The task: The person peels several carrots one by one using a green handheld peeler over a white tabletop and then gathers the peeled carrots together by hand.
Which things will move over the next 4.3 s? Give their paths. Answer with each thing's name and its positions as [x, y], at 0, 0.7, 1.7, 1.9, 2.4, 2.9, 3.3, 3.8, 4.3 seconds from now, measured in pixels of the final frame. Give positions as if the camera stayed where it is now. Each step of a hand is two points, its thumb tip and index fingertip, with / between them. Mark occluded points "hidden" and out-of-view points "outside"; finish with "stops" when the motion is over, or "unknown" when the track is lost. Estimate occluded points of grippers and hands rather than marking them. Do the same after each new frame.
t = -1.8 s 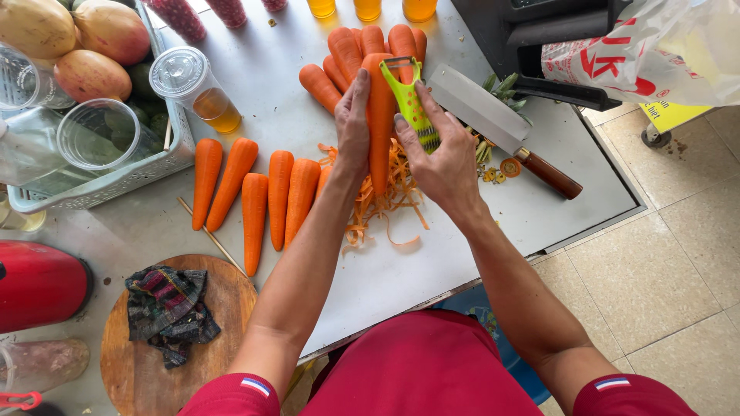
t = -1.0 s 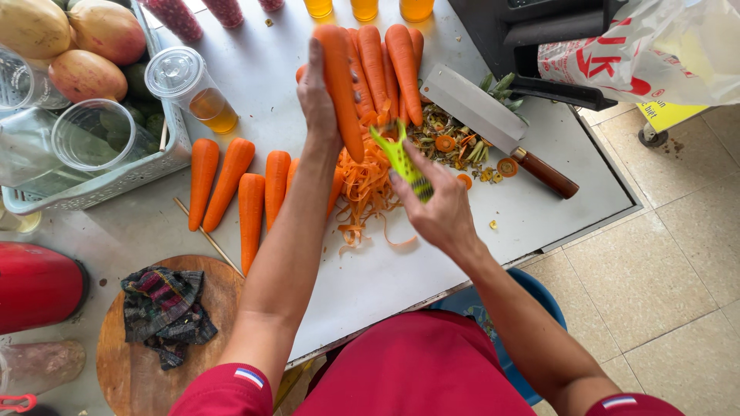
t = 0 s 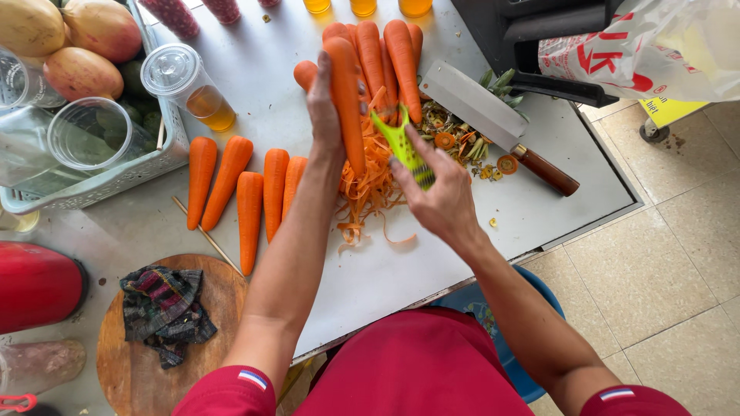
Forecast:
green handheld peeler: [402, 146] [382, 194] [386, 194] [397, 143] [402, 106] [393, 187] [398, 106] [391, 188] [402, 105]
large orange carrot: [347, 102] [334, 86] [318, 66] [349, 98] [378, 129] [318, 90] [372, 131] [323, 86] [376, 130]
left hand: [313, 58]/[355, 66] [304, 40]/[333, 43] [284, 26]/[324, 30] [318, 50]/[354, 51] [364, 84]/[376, 73] [279, 46]/[327, 50] [354, 78]/[375, 70] [284, 44]/[329, 46] [358, 79]/[377, 74]
right hand: [396, 168]/[411, 128] [372, 214]/[383, 170] [379, 211]/[390, 169] [392, 164]/[407, 122] [391, 127]/[413, 84] [387, 205]/[398, 165] [388, 128]/[407, 84] [383, 206]/[395, 166] [390, 126]/[411, 83]

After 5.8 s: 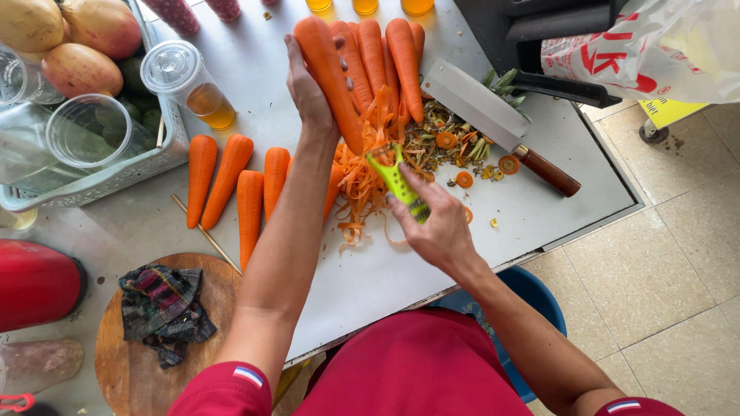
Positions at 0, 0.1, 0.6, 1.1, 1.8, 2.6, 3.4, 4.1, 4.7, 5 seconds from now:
green handheld peeler: [397, 183] [403, 156] [406, 106] [410, 153] [389, 205] [393, 171] [413, 154] [403, 105] stops
large orange carrot: [330, 82] [352, 98] [378, 130] [356, 95] [347, 79] [236, 150] [245, 156] stops
large orange carrot: [312, 84] [312, 84] [312, 84] [312, 84] [312, 84] [312, 84] [294, 37] [371, 104] [379, 104] [383, 111]
left hand: [291, 40]/[335, 43] [317, 48]/[354, 53] [362, 77]/[380, 70] [327, 46]/[362, 56] [313, 29]/[348, 41] [266, 141]/[231, 121] [306, 55]/[262, 28] [357, 72]/[379, 72] [354, 70]/[378, 67] [366, 77]/[383, 69]
right hand: [390, 202]/[402, 161] [397, 178]/[412, 138] [394, 127]/[413, 84] [403, 174]/[419, 134] [383, 223]/[393, 184] [385, 189]/[396, 154] [405, 167]/[418, 134] [395, 130]/[409, 92] [397, 125]/[415, 85] [401, 126]/[419, 88]

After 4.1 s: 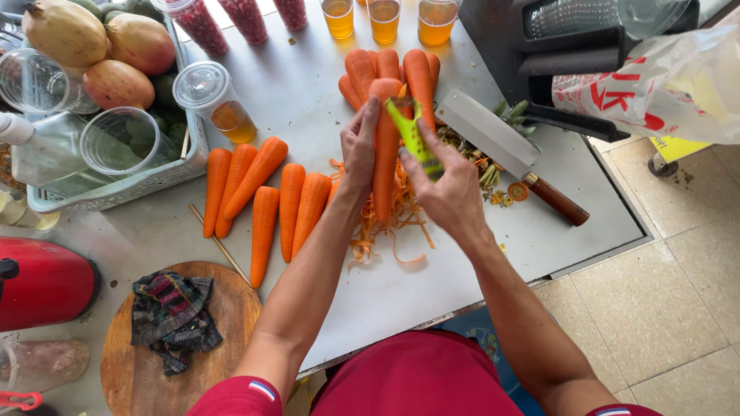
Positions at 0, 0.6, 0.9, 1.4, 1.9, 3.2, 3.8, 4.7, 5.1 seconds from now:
green handheld peeler: [413, 136] [416, 137] [417, 134] [413, 183] [429, 126] [394, 207] [428, 122] [418, 138] [428, 125]
large orange carrot: [385, 148] [391, 148] [394, 154] [370, 121] [404, 157] [372, 118] [404, 156] [401, 144] [406, 155]
left hand: [369, 102]/[391, 101] [366, 99]/[390, 96] [378, 106]/[395, 98] [332, 72]/[367, 74] [388, 107]/[400, 92] [339, 72]/[361, 68] [381, 101]/[403, 97] [367, 91]/[394, 91] [383, 104]/[401, 95]
right hand: [404, 160]/[419, 124] [406, 155]/[425, 117] [410, 156]/[429, 120] [405, 204]/[420, 164] [418, 143]/[440, 107] [389, 226]/[402, 186] [416, 140]/[437, 103] [406, 158]/[428, 115] [413, 143]/[437, 102]

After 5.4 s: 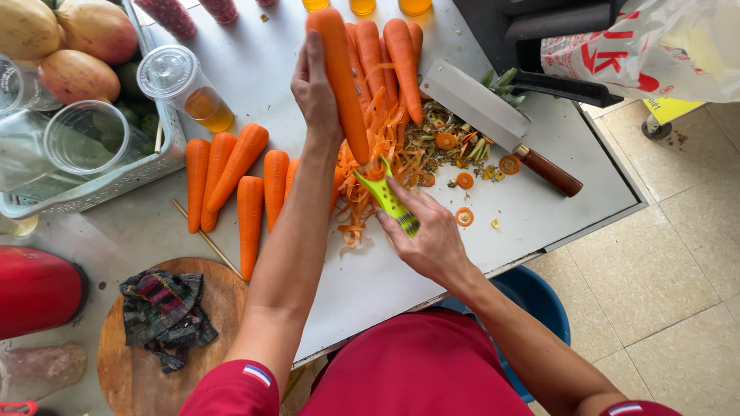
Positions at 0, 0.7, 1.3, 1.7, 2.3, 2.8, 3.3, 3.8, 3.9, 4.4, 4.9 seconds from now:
green handheld peeler: [387, 199] [411, 96] [398, 157] [406, 100] [402, 166] [409, 102] [403, 171] [408, 104] [408, 105] [407, 159] [411, 101]
large orange carrot: [341, 84] [380, 129] [343, 100] [377, 133] [342, 97] [379, 134] [338, 95] [376, 136] [374, 134] [341, 91] [377, 131]
left hand: [309, 40]/[333, 31] [365, 78]/[389, 80] [313, 53]/[347, 57] [361, 82]/[383, 78] [303, 46]/[346, 49] [363, 81]/[387, 76] [297, 42]/[340, 42] [361, 82]/[387, 80] [360, 81]/[384, 79] [300, 39]/[344, 40] [359, 77]/[388, 84]
right hand: [381, 216]/[392, 176] [400, 119]/[421, 74] [392, 180]/[407, 140] [393, 120]/[414, 78] [393, 189]/[408, 148] [398, 122]/[418, 79] [396, 195]/[412, 155] [397, 123]/[416, 82] [397, 125]/[416, 83] [400, 183]/[414, 143] [399, 119]/[420, 75]

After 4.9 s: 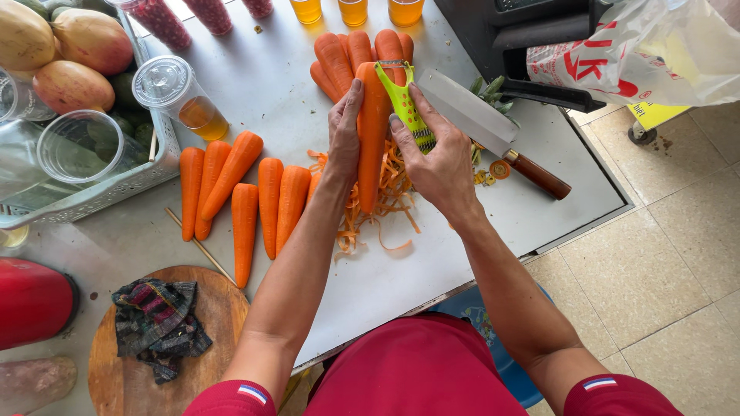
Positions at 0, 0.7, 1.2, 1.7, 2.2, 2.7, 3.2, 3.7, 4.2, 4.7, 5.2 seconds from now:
green handheld peeler: [404, 105] [397, 133] [391, 126] [396, 139] [401, 113] [399, 155] [403, 110] [402, 164] [402, 113] [415, 196] [408, 180]
large orange carrot: [371, 135] [359, 126] [365, 130] [356, 119] [370, 138] [350, 114] [376, 139] [344, 110] [374, 145] [325, 90] [216, 200]
left hand: [353, 83]/[381, 89] [332, 72]/[364, 77] [346, 76]/[365, 70] [327, 68]/[362, 68] [355, 84]/[375, 77] [318, 58]/[353, 61] [359, 87]/[382, 83] [306, 54]/[348, 59] [358, 85]/[384, 84] [275, 40]/[316, 46] [228, 163]/[210, 156]
right hand: [392, 123]/[412, 80] [388, 153]/[406, 110] [390, 154]/[402, 115] [391, 160]/[406, 118] [390, 135]/[408, 94] [394, 176]/[409, 136] [393, 131]/[412, 93] [395, 186]/[410, 146] [391, 130]/[410, 89] [406, 212]/[422, 175] [384, 205]/[395, 173]

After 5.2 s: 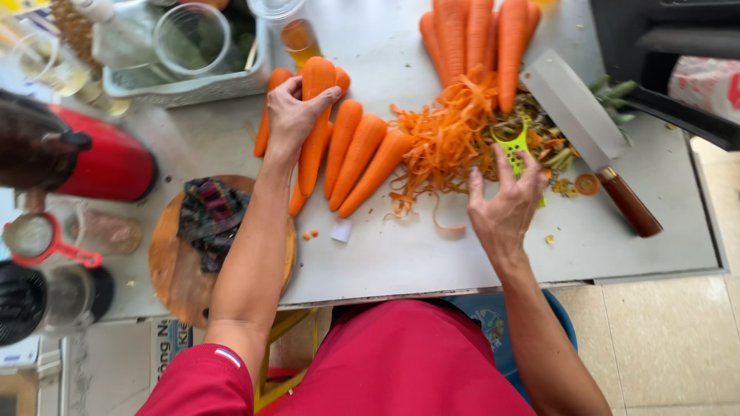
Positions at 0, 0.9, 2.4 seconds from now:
green handheld peeler: [516, 156] [459, 152] [459, 152]
large orange carrot: [335, 88] [335, 88] [348, 77]
large orange carrot: [314, 121] [292, 136] [297, 147]
bunch of peeled carrots: [341, 153] [329, 148] [292, 135]
left hand: [337, 90]/[322, 78] [315, 133]/[263, 79] [309, 119]/[315, 110]
right hand: [469, 177]/[493, 149] [375, 165]/[398, 154] [314, 140]/[330, 129]

